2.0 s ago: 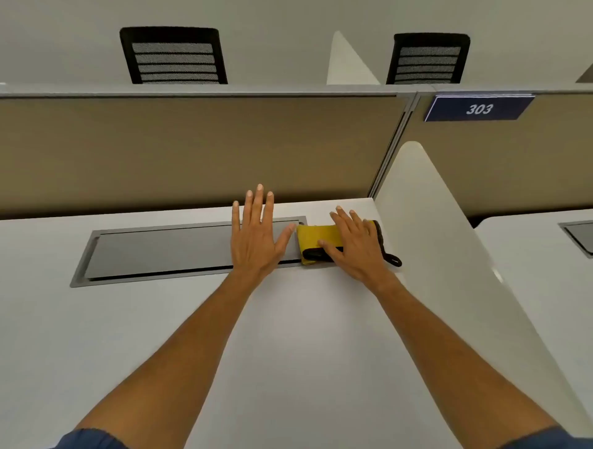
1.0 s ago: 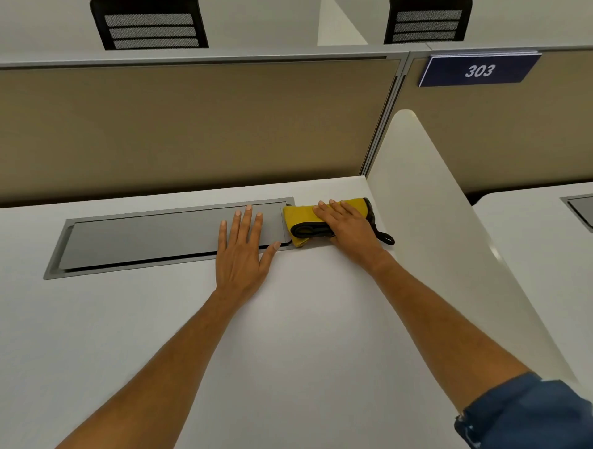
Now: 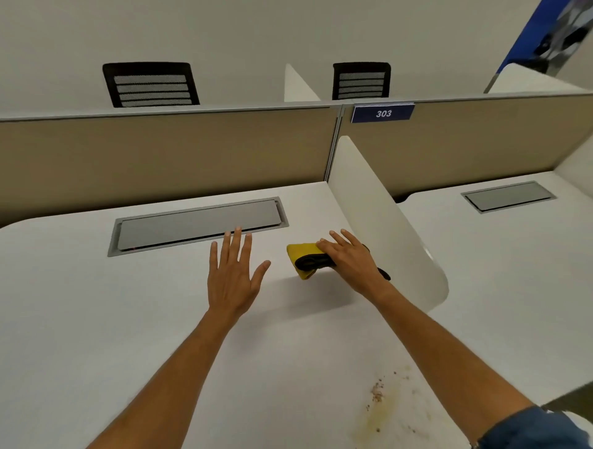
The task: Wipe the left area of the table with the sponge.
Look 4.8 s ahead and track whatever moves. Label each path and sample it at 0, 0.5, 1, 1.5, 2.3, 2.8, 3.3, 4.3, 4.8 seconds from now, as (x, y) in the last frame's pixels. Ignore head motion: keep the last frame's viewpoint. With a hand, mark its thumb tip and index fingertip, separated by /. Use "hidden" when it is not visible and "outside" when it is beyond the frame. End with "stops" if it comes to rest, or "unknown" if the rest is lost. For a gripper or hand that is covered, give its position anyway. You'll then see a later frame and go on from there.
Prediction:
yellow cleaning cloth with black trim: (326, 258) (367, 342) (363, 349) (367, 355) (375, 356) (412, 401) outside (352, 420) (426, 412)
left hand: (268, 260)/(248, 235) (273, 348)/(251, 302) (275, 365)/(247, 324) (294, 373)/(266, 337) (290, 374)/(267, 342) (290, 375)/(268, 343) (261, 385)/(241, 351) (257, 389)/(238, 355) (258, 390)/(238, 356)
right hand: (332, 263)/(324, 246) (370, 333)/(359, 312) (370, 341)/(350, 322) (355, 382)/(346, 331) (366, 380)/(348, 344) (400, 426)/(381, 383) outside/(376, 437) (322, 421)/(327, 374) (394, 393)/(411, 362)

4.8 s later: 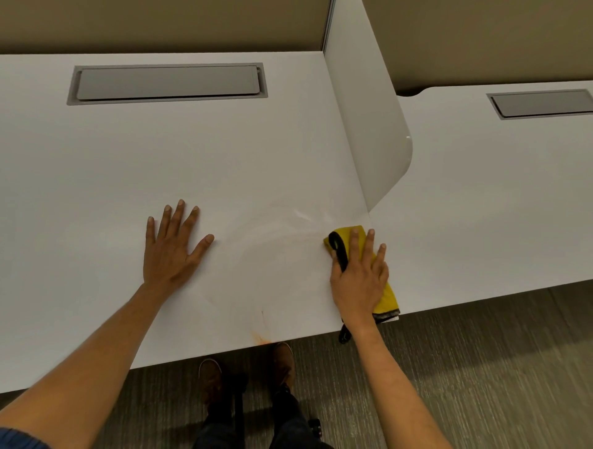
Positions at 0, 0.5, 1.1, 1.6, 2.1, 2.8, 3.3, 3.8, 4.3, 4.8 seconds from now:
yellow cleaning cloth with black trim: (361, 274) (354, 298) (246, 323) (248, 300) (308, 253) (372, 277) (298, 330) (237, 294) (336, 251) (385, 284)
left hand: (207, 237)/(193, 208) (208, 236)/(193, 208) (205, 236)/(192, 209) (202, 235)/(192, 209) (203, 234)/(193, 209) (206, 236)/(194, 208) (203, 234)/(193, 209) (185, 227)/(185, 208) (200, 233)/(191, 210) (238, 214)/(224, 190)
right hand: (337, 257)/(360, 234) (324, 294)/(344, 270) (209, 326)/(226, 294) (218, 291)/(220, 262) (288, 238)/(290, 215) (351, 258)/(357, 233) (264, 328)/(267, 294) (214, 292)/(207, 260) (322, 238)/(324, 213) (372, 255)/(381, 235)

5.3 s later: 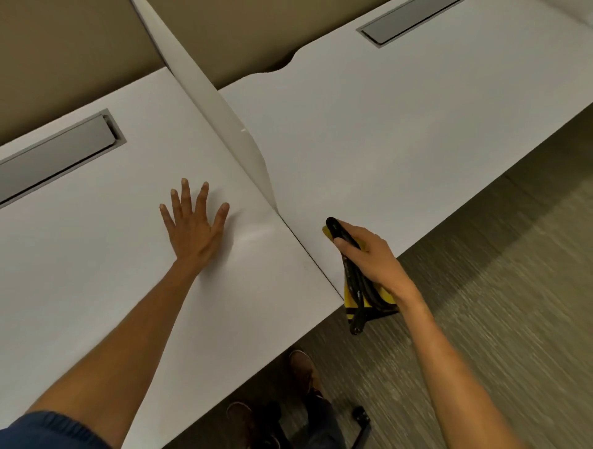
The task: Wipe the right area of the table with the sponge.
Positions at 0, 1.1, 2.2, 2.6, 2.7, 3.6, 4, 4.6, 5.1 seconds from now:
yellow cleaning cloth with black trim: (359, 276) (310, 245) (356, 306) (379, 339) (390, 346) (309, 344) (272, 370) (212, 440) outside
left hand: (224, 206)/(203, 187) (233, 202)/(211, 185) (234, 202)/(213, 186) (235, 203)/(212, 186) (235, 203)/(213, 185) (200, 237)/(189, 215) (205, 248)/(191, 219) stops
right hand: (337, 238)/(335, 220) (293, 210)/(285, 202) (332, 284)/(322, 261) (356, 314)/(344, 289) (364, 319)/(352, 295) (332, 323)/(344, 308) (293, 350)/(306, 332) (220, 408)/(234, 385) outside/(192, 401)

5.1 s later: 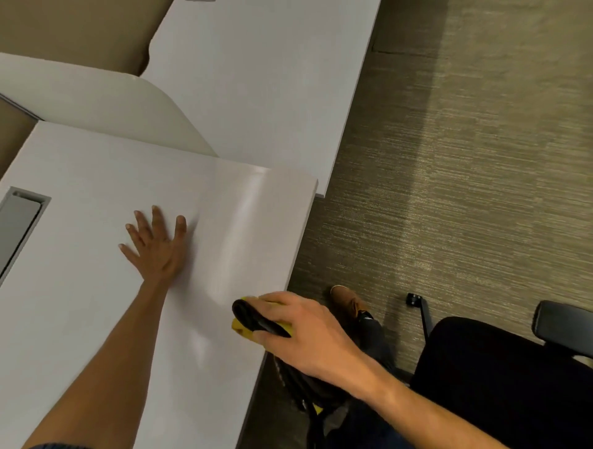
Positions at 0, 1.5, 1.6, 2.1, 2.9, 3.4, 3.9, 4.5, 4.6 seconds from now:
yellow cleaning cloth with black trim: (287, 356) (272, 180) (285, 169) (269, 198) (242, 240) (273, 183) (316, 157) (246, 153) (224, 153)
left hand: (180, 221)/(155, 212) (170, 221)/(151, 209) (170, 221)/(151, 209) (164, 221)/(150, 208) (143, 227)/(138, 213) (146, 226)/(140, 212) (150, 224)/(142, 211) (152, 136)/(194, 168) (150, 128)/(185, 167)
right hand: (254, 331)/(245, 296) (260, 180)/(238, 162) (272, 168)/(251, 148) (260, 213)/(224, 193) (223, 256)/(202, 235) (251, 189)/(233, 169) (299, 152)/(287, 129) (229, 175)/(201, 149) (212, 183)/(175, 144)

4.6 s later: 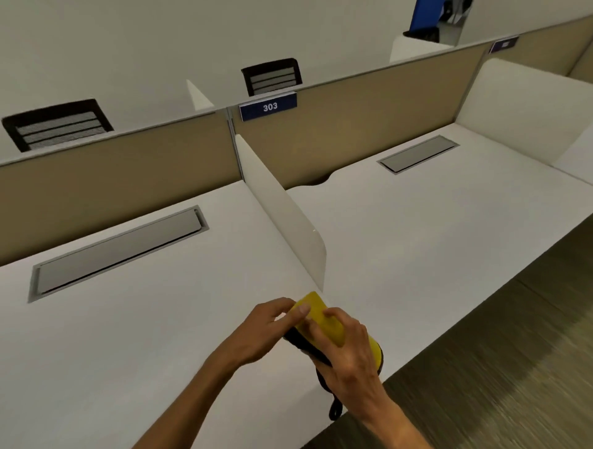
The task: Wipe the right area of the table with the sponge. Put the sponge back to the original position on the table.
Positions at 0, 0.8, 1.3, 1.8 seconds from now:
yellow cleaning cloth with black trim: (334, 338) (238, 305) (187, 288) (203, 212)
left hand: (306, 303)/(303, 325) (199, 286)/(206, 291) (137, 282)/(139, 294) (172, 215)/(176, 225)
right hand: (309, 346)/(310, 312) (252, 342)/(265, 308) (227, 275)/(225, 292) (230, 196)/(235, 208)

